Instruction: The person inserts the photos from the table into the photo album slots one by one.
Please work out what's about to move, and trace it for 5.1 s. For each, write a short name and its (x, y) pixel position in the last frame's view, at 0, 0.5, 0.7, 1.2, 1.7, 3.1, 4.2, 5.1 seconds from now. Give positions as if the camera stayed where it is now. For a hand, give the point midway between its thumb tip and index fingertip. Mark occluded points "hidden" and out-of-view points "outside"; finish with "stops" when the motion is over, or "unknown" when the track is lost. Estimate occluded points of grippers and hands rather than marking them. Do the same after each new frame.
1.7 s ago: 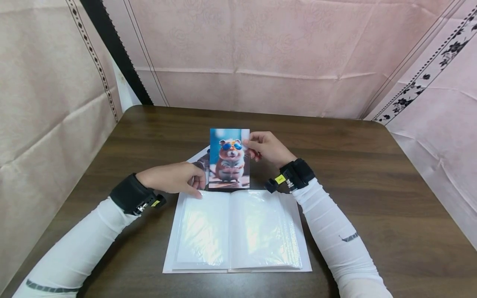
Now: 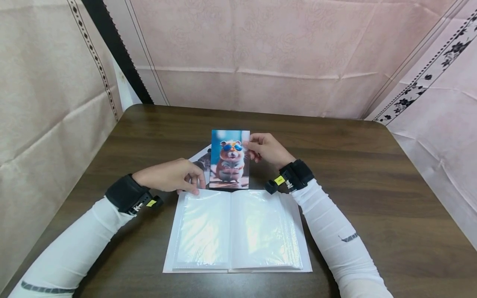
hamster photo with sunglasses: (230, 159) (230, 159) (230, 160) (230, 160) (230, 157) (220, 157) (215, 163) (212, 164)
right hand: (243, 147) (243, 147) (242, 148) (242, 148) (243, 146) (232, 144) (226, 149) (224, 150)

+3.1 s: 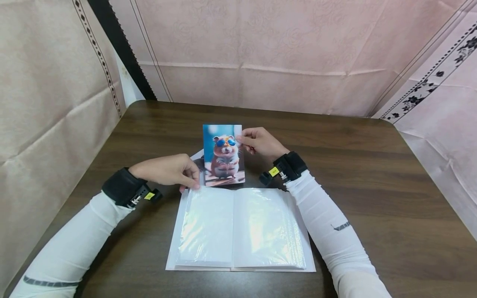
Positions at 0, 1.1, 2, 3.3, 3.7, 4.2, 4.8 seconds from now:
hamster photo with sunglasses: (224, 155) (218, 161) (215, 162) (213, 161) (213, 164) stops
right hand: (236, 142) (229, 146) (227, 148) (226, 149) (226, 152) (222, 143) (224, 145)

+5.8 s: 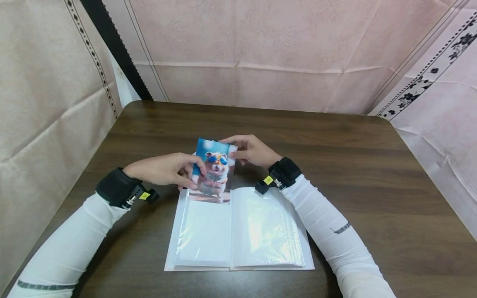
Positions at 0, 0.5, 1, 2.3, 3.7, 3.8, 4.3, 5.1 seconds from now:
hamster photo with sunglasses: (212, 172) (212, 176) (212, 180) (210, 187) (209, 195) (209, 195) (209, 198) (208, 203)
left hand: (199, 182) (198, 184) (198, 185) (203, 171) (203, 176) stops
right hand: (222, 150) (222, 153) (221, 157) (221, 162) (221, 166) stops

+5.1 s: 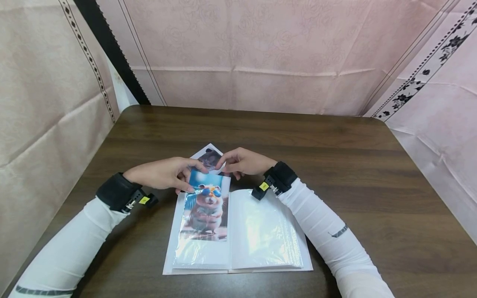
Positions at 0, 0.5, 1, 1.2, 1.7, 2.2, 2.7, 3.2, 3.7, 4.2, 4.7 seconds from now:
hamster photo with sunglasses: (206, 205) (205, 208) (205, 210) (205, 211) (204, 215) (203, 218) (203, 221) (200, 224) (199, 227) stops
left hand: (200, 182) (198, 183) (199, 184) (199, 185) (198, 187) (199, 188) (198, 189) (197, 190) (197, 193) (194, 184) (182, 170)
right hand: (219, 170) (219, 170) (218, 170) (218, 171) (218, 174) (219, 177) (219, 175) (223, 172) (236, 177) (252, 187) (258, 191)

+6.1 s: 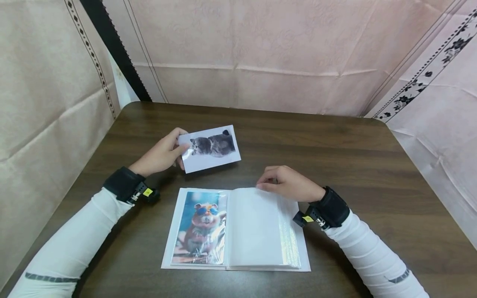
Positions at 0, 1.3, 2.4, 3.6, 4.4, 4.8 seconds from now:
gray cat photo: (209, 149) (228, 148) (236, 152) (236, 157) stops
left hand: (187, 143) (204, 134) (214, 144) (214, 149) (217, 148) (218, 146)
right hand: (256, 189) (255, 189) (260, 186) (264, 180) (260, 174) (259, 174)

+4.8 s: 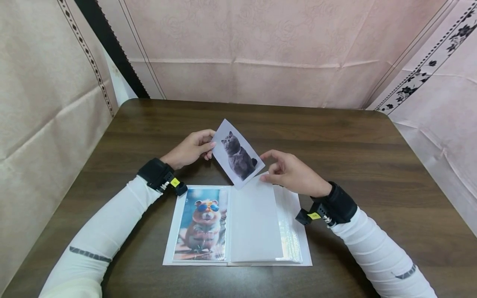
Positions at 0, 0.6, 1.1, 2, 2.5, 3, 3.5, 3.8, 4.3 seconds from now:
gray cat photo: (236, 153) (238, 155) (238, 154) (240, 158) (241, 157) (242, 157) (243, 161) stops
left hand: (216, 143) (219, 141) (219, 140) (222, 139) (224, 138) (228, 140) (229, 143) stops

